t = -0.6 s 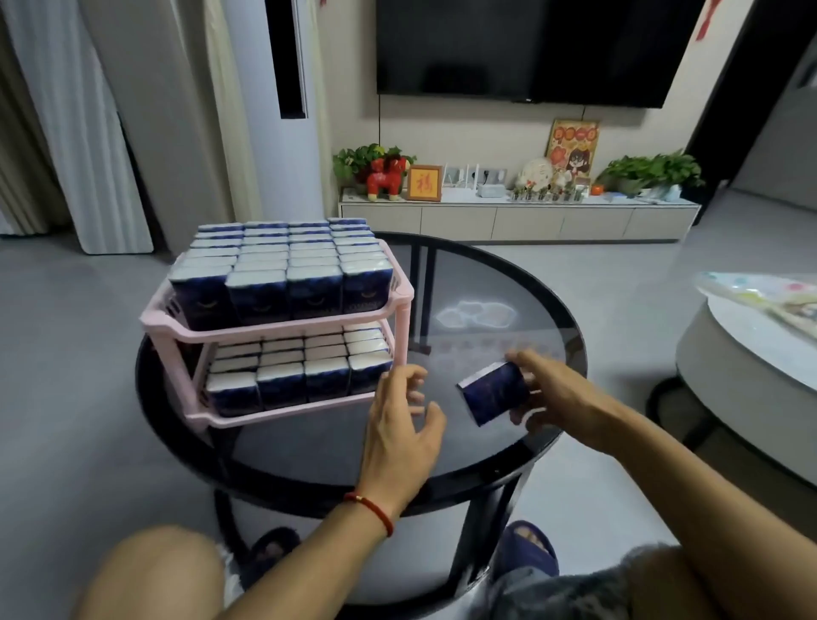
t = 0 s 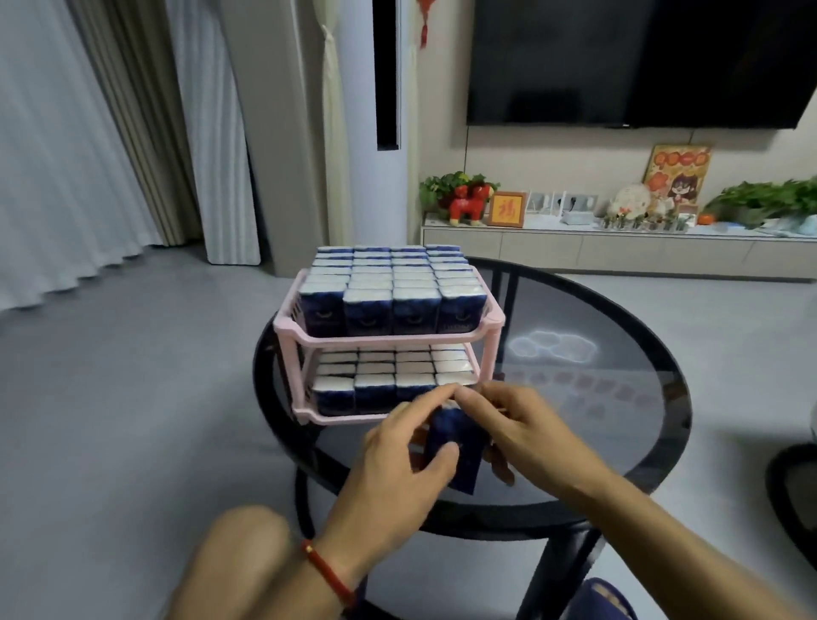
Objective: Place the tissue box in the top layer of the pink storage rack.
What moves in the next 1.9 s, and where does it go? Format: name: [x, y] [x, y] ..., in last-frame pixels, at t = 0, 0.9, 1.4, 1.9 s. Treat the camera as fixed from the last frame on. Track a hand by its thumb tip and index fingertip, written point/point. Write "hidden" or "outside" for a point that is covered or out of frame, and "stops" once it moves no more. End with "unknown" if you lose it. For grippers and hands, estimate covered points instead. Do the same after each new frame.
dark blue tissue pack: [456, 445] [319, 304] [323, 312] [327, 311]
left hand: [449, 441]/[460, 378] [317, 304]/[311, 271] [321, 319]/[317, 291] [351, 312]/[345, 278]
right hand: [462, 389]/[456, 415] [446, 347]/[435, 308] [423, 339]/[422, 284] [418, 338]/[413, 280]

